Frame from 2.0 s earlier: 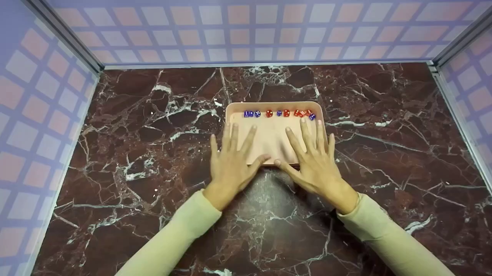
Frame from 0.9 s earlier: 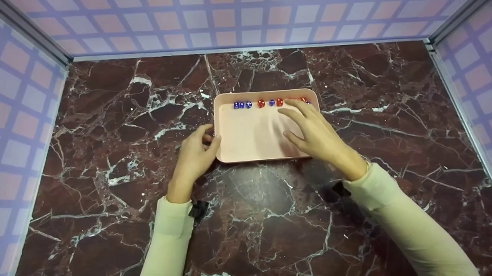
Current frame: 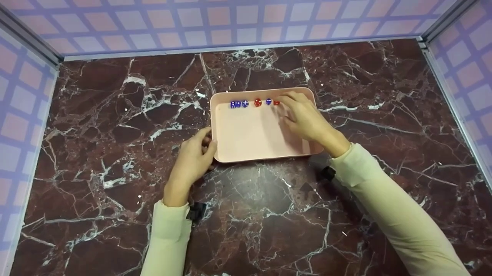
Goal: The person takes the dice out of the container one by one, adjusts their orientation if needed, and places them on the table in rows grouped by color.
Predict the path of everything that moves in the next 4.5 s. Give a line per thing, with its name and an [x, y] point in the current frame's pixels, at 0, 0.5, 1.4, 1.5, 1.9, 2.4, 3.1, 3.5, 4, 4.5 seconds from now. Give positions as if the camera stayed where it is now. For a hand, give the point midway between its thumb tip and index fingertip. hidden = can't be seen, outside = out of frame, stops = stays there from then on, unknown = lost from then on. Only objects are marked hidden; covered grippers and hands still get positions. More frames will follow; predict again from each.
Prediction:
red translucent die: [277, 102] [276, 102] [278, 114] [277, 114] [278, 119] [271, 128] [239, 175] [236, 177] [233, 180] hidden
right hand: [276, 105] [273, 103] [272, 113] [271, 114] [274, 120] [262, 130] [235, 174] [231, 176] [230, 178] [225, 175]

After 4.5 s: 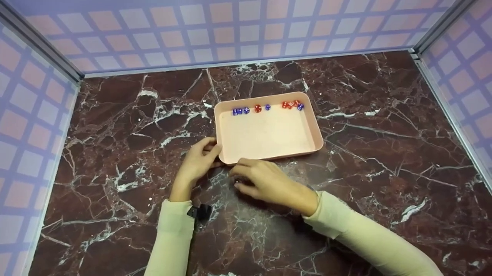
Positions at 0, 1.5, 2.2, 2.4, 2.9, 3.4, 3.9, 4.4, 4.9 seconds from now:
red translucent die: [258, 108] [258, 108] [261, 116] [261, 119] [268, 125] [268, 127] [267, 134] [262, 150] [258, 173]
right hand: [230, 177] [257, 109] [258, 114] [259, 118] [267, 124] [262, 126] [262, 133] [257, 149] [253, 172]

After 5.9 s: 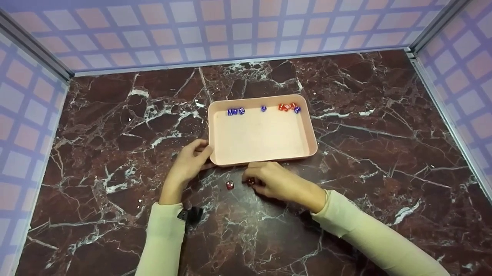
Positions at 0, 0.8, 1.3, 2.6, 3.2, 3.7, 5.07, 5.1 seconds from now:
red translucent die: [281, 107] [281, 107] [281, 107] [281, 112] [281, 121] hidden [274, 149] [273, 152]
right hand: [245, 181] [245, 168] [265, 128] [275, 109] [275, 123] [278, 135] [267, 149] [266, 151]

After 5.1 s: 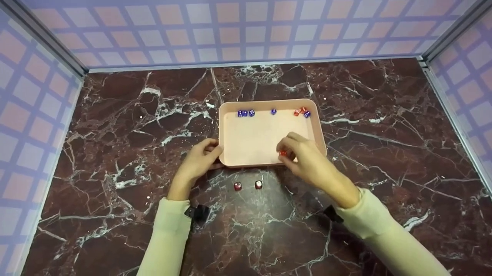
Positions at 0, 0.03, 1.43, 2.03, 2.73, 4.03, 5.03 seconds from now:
red translucent die: [284, 153] [283, 155] hidden [276, 182] stops
red translucent die: [297, 113] [297, 113] [297, 113] [297, 113] [297, 113] [296, 128] [295, 147]
right hand: [277, 152] [276, 154] [270, 181] [291, 144] [295, 112] [293, 128] [291, 147]

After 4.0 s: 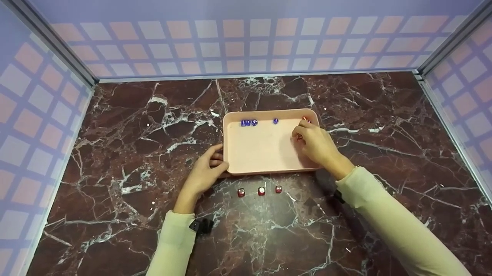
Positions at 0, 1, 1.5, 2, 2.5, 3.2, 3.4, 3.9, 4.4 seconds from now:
red translucent die: [298, 136] [298, 154] [298, 179] [295, 185] stops
right hand: [295, 137] [294, 155] [293, 179] [288, 176] [288, 176] [300, 138] [305, 125] [302, 118] [298, 120]

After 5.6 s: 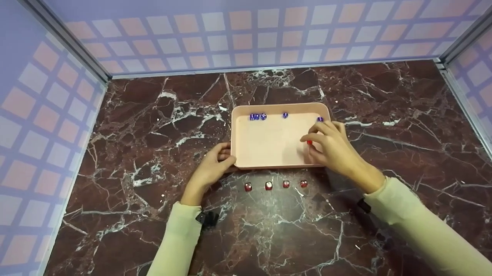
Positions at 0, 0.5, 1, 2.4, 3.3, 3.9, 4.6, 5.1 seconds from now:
red translucent die: [310, 142] [322, 151] [323, 178] [318, 184] [318, 184] [318, 184] [318, 184] hidden
blue translucent die: [320, 120] [320, 120] [320, 120] [320, 120] [319, 120] [320, 124] [298, 150] [271, 188]
right hand: [302, 140] [315, 151] [319, 176] [315, 150] [314, 117] [314, 120] [292, 149] [265, 189]

